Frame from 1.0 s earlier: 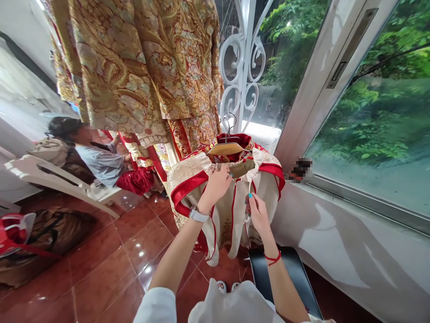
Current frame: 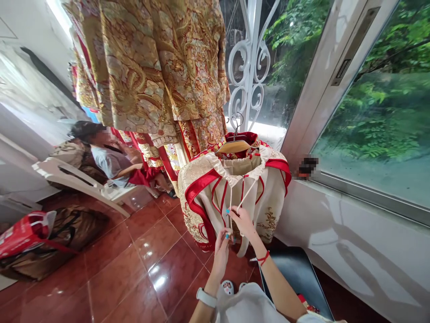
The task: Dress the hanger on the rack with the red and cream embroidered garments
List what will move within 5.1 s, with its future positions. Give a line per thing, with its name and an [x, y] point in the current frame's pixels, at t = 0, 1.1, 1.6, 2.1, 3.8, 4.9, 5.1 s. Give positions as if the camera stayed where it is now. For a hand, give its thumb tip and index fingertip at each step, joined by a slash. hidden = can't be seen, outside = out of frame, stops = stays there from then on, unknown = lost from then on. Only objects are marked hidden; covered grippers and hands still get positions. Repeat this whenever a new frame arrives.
cream drawstring skirt with red trim: [235, 199] [239, 200] [242, 194] [239, 196] [238, 205] [238, 197] [239, 198]
cream and red embroidered jacket: [196, 188] [200, 190] [200, 175] stops
left hand: [228, 236]/[229, 235] [185, 189]/[187, 193] [242, 195]/[242, 199] [241, 197]/[241, 208] [242, 170]/[249, 166] [181, 208]/[180, 202] [227, 186]/[222, 177]
right hand: [226, 210]/[229, 217] [236, 218]/[241, 226] [244, 222]/[241, 211] [226, 155]/[226, 159] [244, 184]/[233, 187] [261, 172]/[256, 168] [255, 169]/[254, 167]

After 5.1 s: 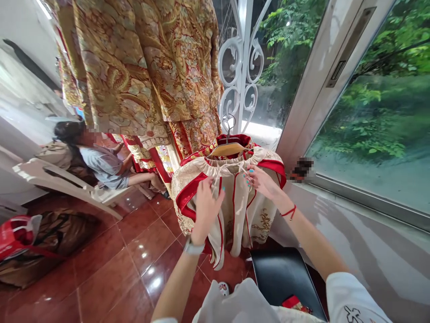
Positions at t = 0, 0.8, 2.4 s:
left hand: [219, 191]/[215, 182] [218, 185]/[220, 180] [214, 174]/[216, 175]
right hand: [249, 173]/[247, 171] [254, 177]/[247, 178] [253, 165]/[252, 167]

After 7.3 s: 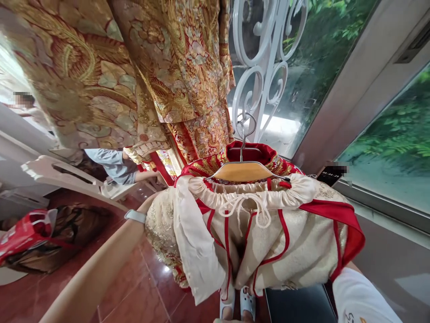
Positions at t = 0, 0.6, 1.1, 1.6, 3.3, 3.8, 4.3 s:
cream and red embroidered jacket: hidden [340, 221] [341, 215] [344, 206] [216, 204] [211, 201] [224, 205]

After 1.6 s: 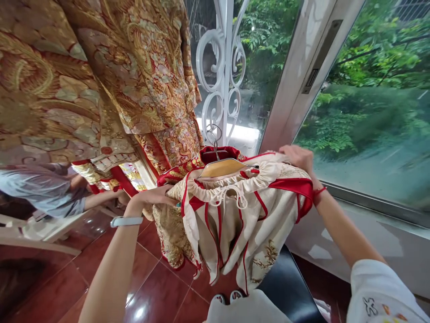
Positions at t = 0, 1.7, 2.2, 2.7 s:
cream and red embroidered jacket: [286, 184] [194, 206] [189, 207] [202, 207]
right hand: [277, 152]/[280, 154] [309, 206]/[297, 188] [287, 229]/[279, 210] [254, 235]/[260, 219]

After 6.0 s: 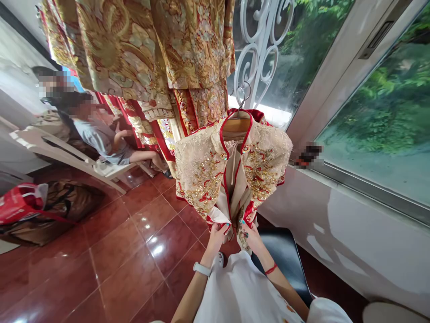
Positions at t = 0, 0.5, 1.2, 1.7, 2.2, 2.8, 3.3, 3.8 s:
left hand: [229, 224]/[226, 223] [230, 225]/[228, 223] [229, 226]/[225, 228] [227, 223]/[224, 227] [228, 223]/[224, 228] [227, 222]/[227, 226] [228, 222]/[225, 229] [226, 208]/[229, 209]
right hand: [241, 222]/[244, 226] [233, 226]/[235, 224] [230, 224]/[233, 222] [227, 221]/[230, 220] [230, 222]/[231, 231] [228, 222]/[232, 228] [234, 209]/[238, 216] [231, 212]/[236, 221]

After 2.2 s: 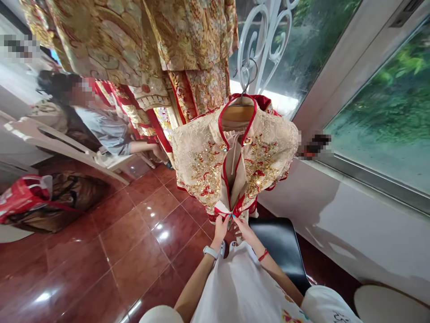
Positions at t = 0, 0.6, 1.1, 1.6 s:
left hand: [230, 215]/[226, 220] [229, 214]/[229, 218] [230, 214]/[227, 221] [228, 201]/[231, 201]
right hand: [232, 215]/[233, 223] [230, 214]/[235, 221] [237, 202]/[240, 210] [233, 205]/[238, 214]

